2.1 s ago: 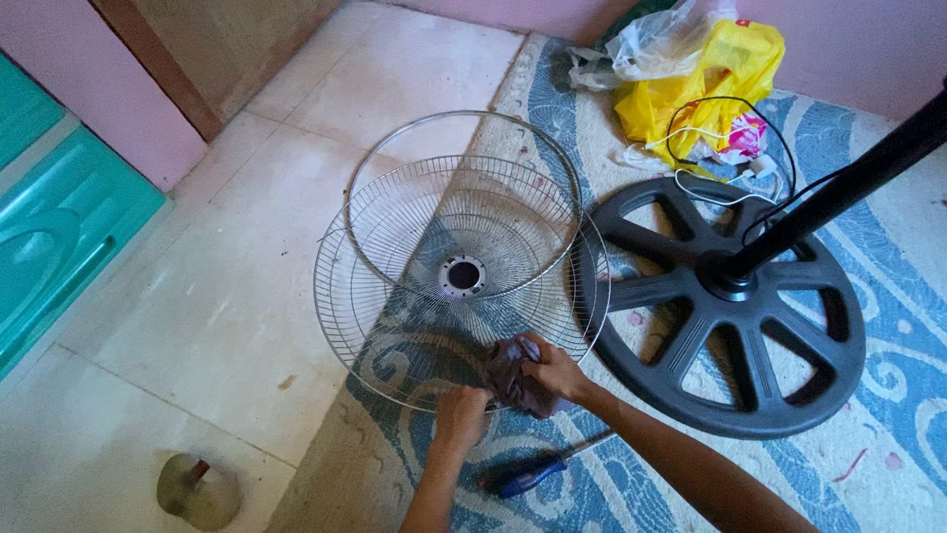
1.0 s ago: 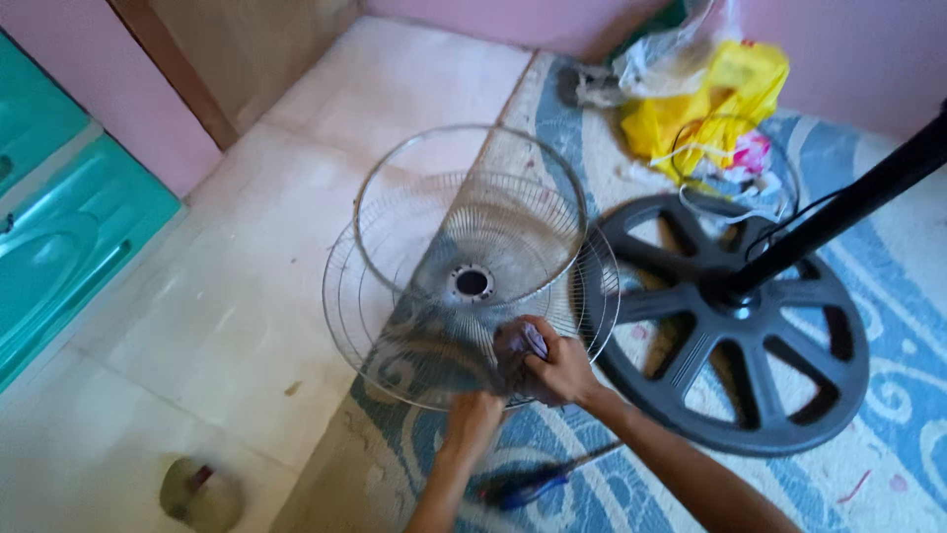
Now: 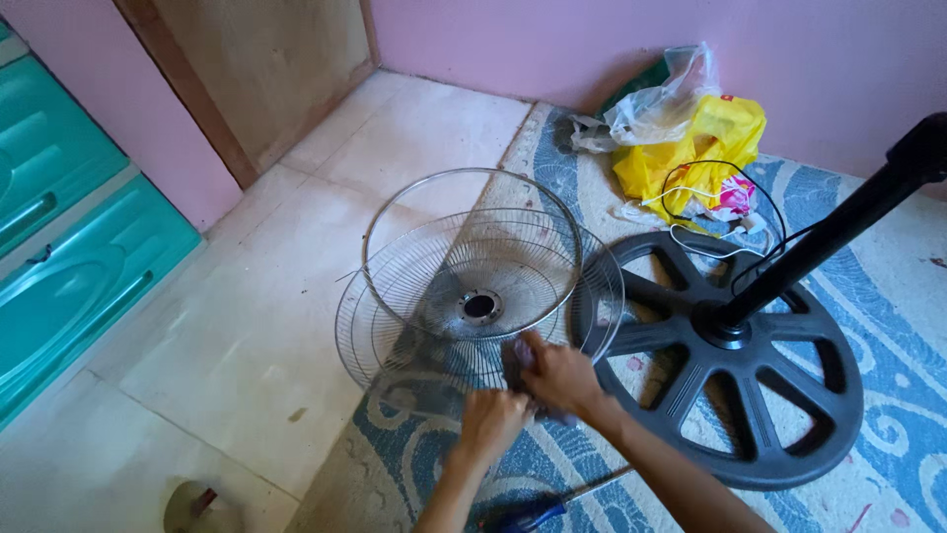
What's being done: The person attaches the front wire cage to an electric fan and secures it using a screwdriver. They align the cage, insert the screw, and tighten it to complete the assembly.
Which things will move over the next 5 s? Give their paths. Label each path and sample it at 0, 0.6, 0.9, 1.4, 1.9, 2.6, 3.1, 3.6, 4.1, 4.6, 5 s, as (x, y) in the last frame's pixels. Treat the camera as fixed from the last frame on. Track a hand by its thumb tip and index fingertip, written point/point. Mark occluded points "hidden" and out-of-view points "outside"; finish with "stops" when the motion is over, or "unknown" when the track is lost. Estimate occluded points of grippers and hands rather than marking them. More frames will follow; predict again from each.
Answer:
round wire fan cage: (478, 306) (475, 325) (475, 325) (475, 325) (475, 325) (471, 323) (474, 283) (470, 264) (465, 309) (453, 314) (379, 287)
purple cloth rag: (536, 370) (529, 426) (529, 426) (529, 426) (529, 426) (529, 415) (545, 326) (673, 182) (574, 296) (621, 338) (625, 328)
left hand: (534, 407)/(521, 413) (541, 461)/(499, 391) (544, 467)/(507, 396) (542, 465)/(509, 396) (543, 464)/(510, 397) (509, 450)/(505, 415) (520, 355)/(506, 361) (445, 115)/(438, 163) (460, 145)/(436, 164) (440, 141)/(411, 163) (372, 116)/(351, 139)
right hand: (527, 371)/(526, 335) (530, 425)/(525, 384) (527, 425)/(523, 385) (529, 425)/(524, 385) (530, 425)/(526, 386) (539, 413)/(543, 390) (572, 309)/(571, 301) (767, 206)/(743, 179) (552, 318)/(574, 293) (611, 336)/(631, 328) (560, 347)/(574, 307)

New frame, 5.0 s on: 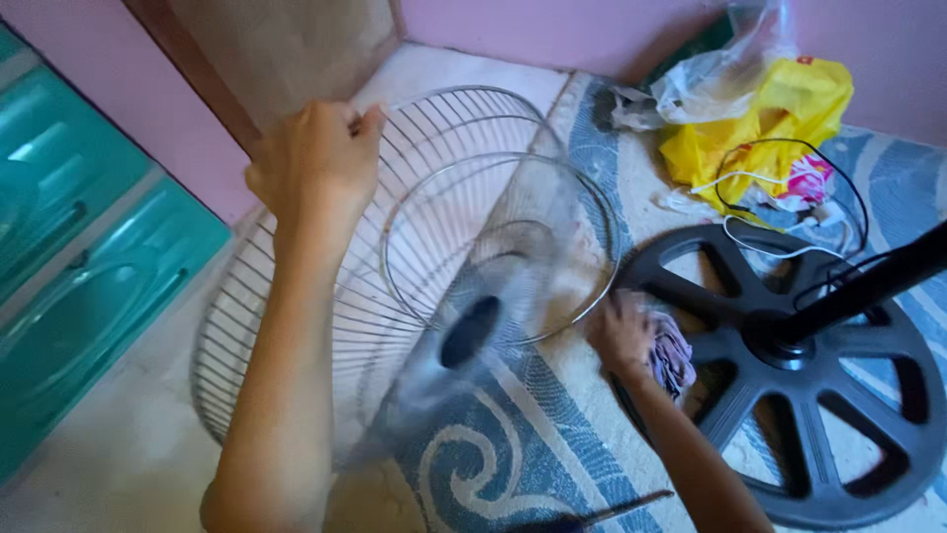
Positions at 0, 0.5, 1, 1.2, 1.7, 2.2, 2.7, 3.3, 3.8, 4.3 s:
round wire fan cage: (397, 289) (356, 275) (338, 269) (353, 262) (486, 301) (495, 329) (480, 346) (431, 303) (503, 228) (669, 228)
thin metal clamp ring: (500, 247) (506, 234) (486, 172) (520, 145) (463, 202) (567, 232) (563, 241) (431, 204) hidden hidden
blue-handled screwdriver: (589, 520) (589, 520) (589, 520) (589, 520) (589, 520) (589, 520) (589, 520) (640, 281) outside (825, 199)
left hand: (376, 113)/(356, 138) (287, 114)/(271, 132) (206, 119)/(196, 155) (220, 113)/(207, 140) (583, 154)/(563, 57) (751, 146)/(748, 136) (732, 161)/(724, 159) (524, 76)/(502, 33) outside (764, 193)/(757, 60)
right hand: (593, 338)/(608, 297) (542, 333)/(544, 321) (558, 263)/(559, 260) (566, 196)/(567, 199) (680, 154)/(669, 160) (772, 262)/(803, 258) outside/(556, 507) (651, 204)/(666, 199) (709, 22)/(726, 51) (784, 232)/(785, 231)

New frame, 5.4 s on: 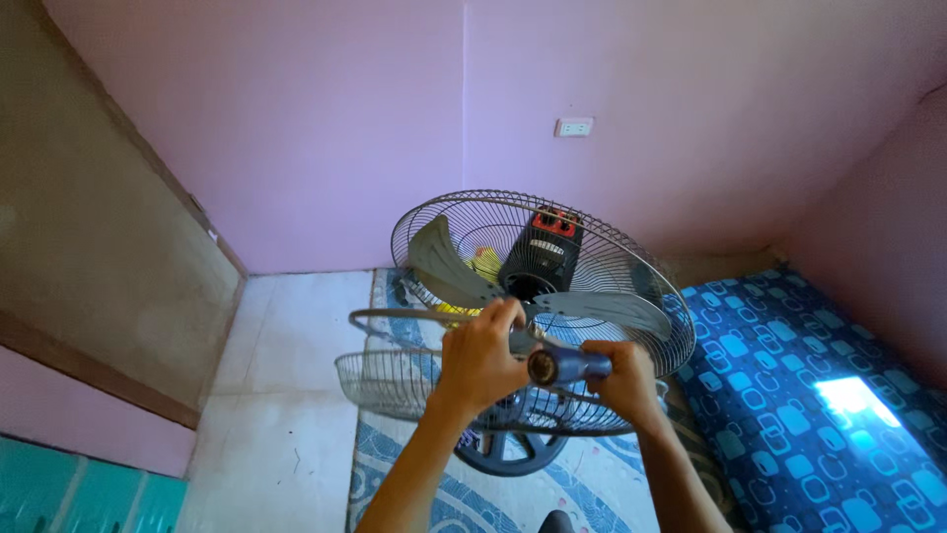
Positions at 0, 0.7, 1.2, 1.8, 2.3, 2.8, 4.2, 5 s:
round wire fan cage: (496, 394) (517, 356) (527, 358) (517, 360) (502, 365) (496, 352) (491, 319) (498, 327)
thin metal clamp ring: (503, 341) (526, 316) (537, 327) (524, 326) (504, 335) (523, 322) (539, 290) (536, 297)
blue-handled screwdriver: (584, 366) (613, 304) (614, 306) (616, 321) (611, 326) (658, 319) (640, 266) (636, 278)
left hand: (540, 349)/(519, 325) (541, 277)/(521, 265) (527, 282)/(510, 262) (528, 289)/(513, 282) (539, 281)/(523, 271) (522, 260)/(512, 245) (522, 224)/(508, 213) (515, 231)/(505, 221)
right hand: (592, 377)/(584, 348) (608, 322)/(608, 316) (611, 324)/(610, 312) (622, 338)/(613, 321) (597, 305)/(609, 290) (624, 290)/(625, 270) (633, 246)/(637, 223) (620, 258)/(628, 238)

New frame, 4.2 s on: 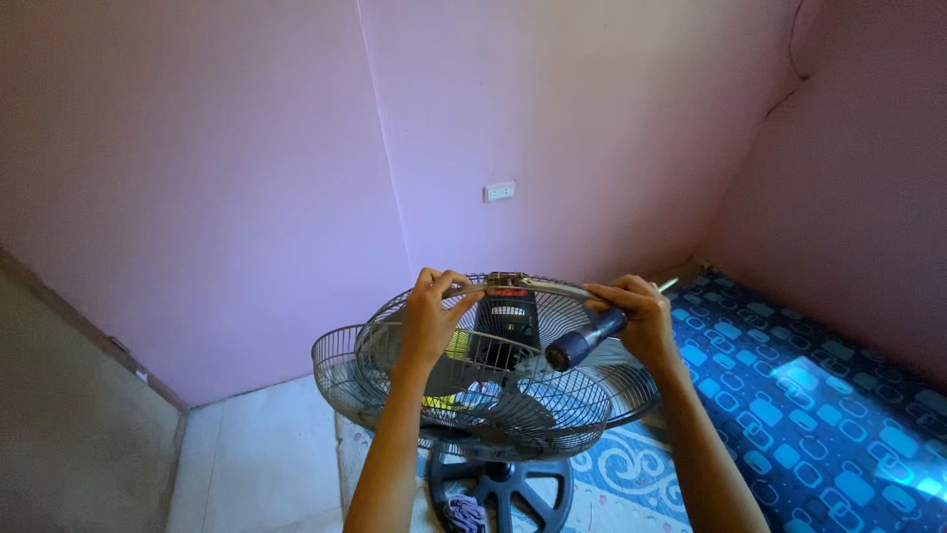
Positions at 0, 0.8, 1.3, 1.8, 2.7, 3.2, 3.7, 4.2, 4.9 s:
round wire fan cage: (463, 394) (472, 401) (470, 407) (469, 403) (470, 406) (472, 403) (459, 416) stops
thin metal clamp ring: (507, 358) (506, 365) (507, 369) (506, 371) (512, 361) (515, 365) (514, 368) (512, 372) (513, 378)
blue-handled screwdriver: (601, 330) (598, 342) (605, 354) (611, 363) (549, 392) (546, 392) (549, 398) (561, 398) (594, 402)
left hand: (482, 294)/(468, 284) (477, 301)/(466, 292) (478, 307)/(473, 291) (481, 306)/(470, 292) (478, 307)/(472, 290) (468, 305)/(471, 289) (476, 313)/(470, 288) (442, 312)/(442, 293) (442, 316)/(444, 296)
right hand: (591, 304)/(591, 282) (581, 316)/(585, 296) (588, 321)/(593, 300) (592, 327)/(598, 307) (570, 349)/(559, 308) (563, 342)/(561, 308) (567, 348)/(561, 316) (576, 344)/(574, 313) (609, 345)/(606, 326)

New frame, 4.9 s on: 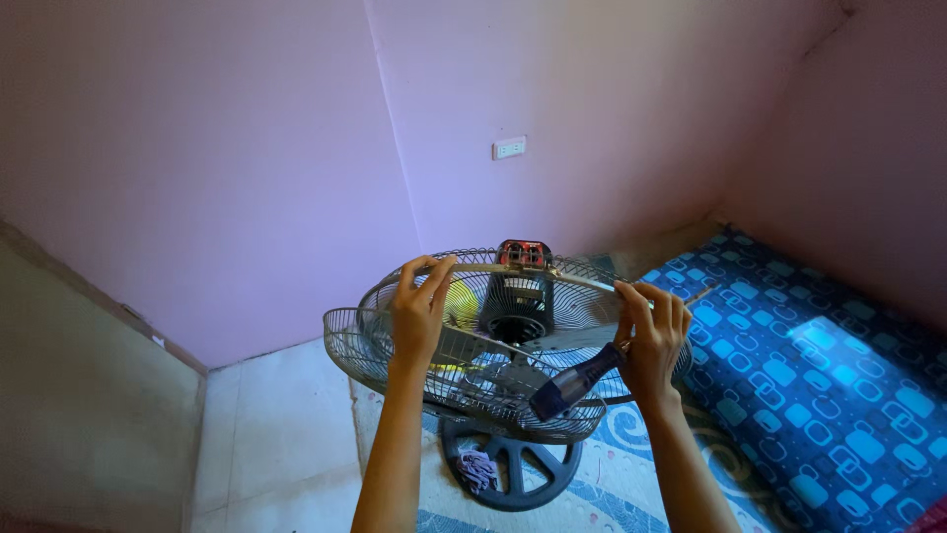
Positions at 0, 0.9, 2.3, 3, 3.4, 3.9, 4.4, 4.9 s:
round wire fan cage: (466, 381) (463, 385) (565, 416) (551, 376) (540, 361) (531, 360) stops
thin metal clamp ring: (524, 338) (525, 323) stops
blue-handled screwdriver: (607, 361) (603, 413) (590, 385) (579, 347) (580, 334) (566, 325) (571, 312) (576, 309)
left hand: (450, 276)/(452, 254) (449, 289)/(411, 257) (386, 330)/(356, 310) (382, 333)/(376, 314) (375, 328)/(374, 316) (364, 329)/(382, 314) (364, 324)/(381, 313) (362, 311)/(367, 298)
right hand: (623, 304)/(622, 284) (610, 342)/(616, 325) (581, 364)/(602, 373) (567, 318)/(594, 330) (568, 306)/(595, 320) (574, 316)/(579, 311) (575, 305)/(582, 300) (582, 305)/(587, 294)

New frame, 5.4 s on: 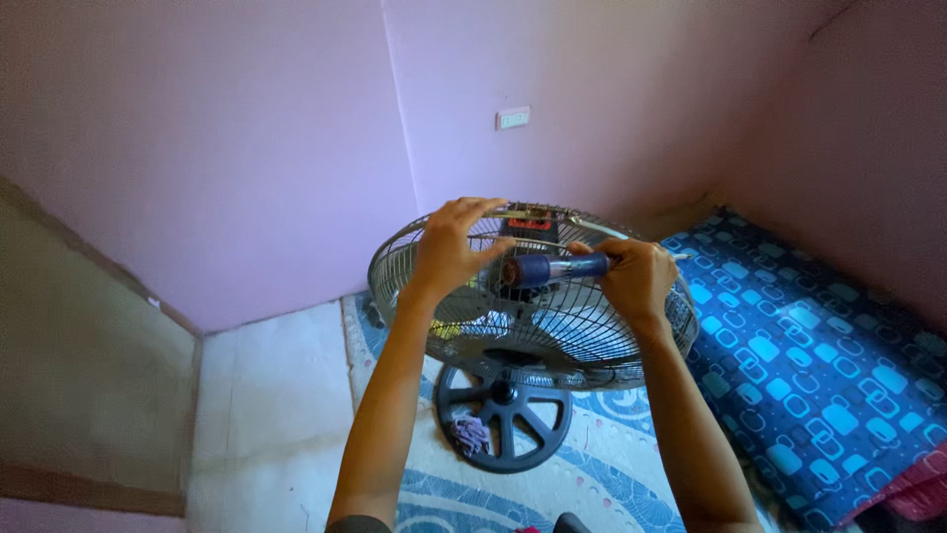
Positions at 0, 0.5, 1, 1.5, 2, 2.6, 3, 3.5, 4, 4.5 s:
blue-handled screwdriver: (584, 266) (575, 265) (574, 290) (585, 307) (586, 312) (590, 310) (597, 318) (639, 329) (646, 324) (642, 316)
left hand: (517, 244)/(506, 202) (544, 244)/(512, 220) (543, 243)/(511, 222) (543, 244)/(513, 225) (545, 250)/(511, 231) (544, 246)/(510, 228) (539, 244)/(510, 225) stops
right hand: (585, 255)/(596, 256) (573, 243)/(590, 246) (573, 250)/(589, 245) (581, 250)/(590, 243) (582, 255)/(589, 249) (587, 254)/(593, 246) (610, 253)/(619, 243) (644, 264)/(650, 251) (627, 266)/(649, 262) (623, 261)/(643, 263)

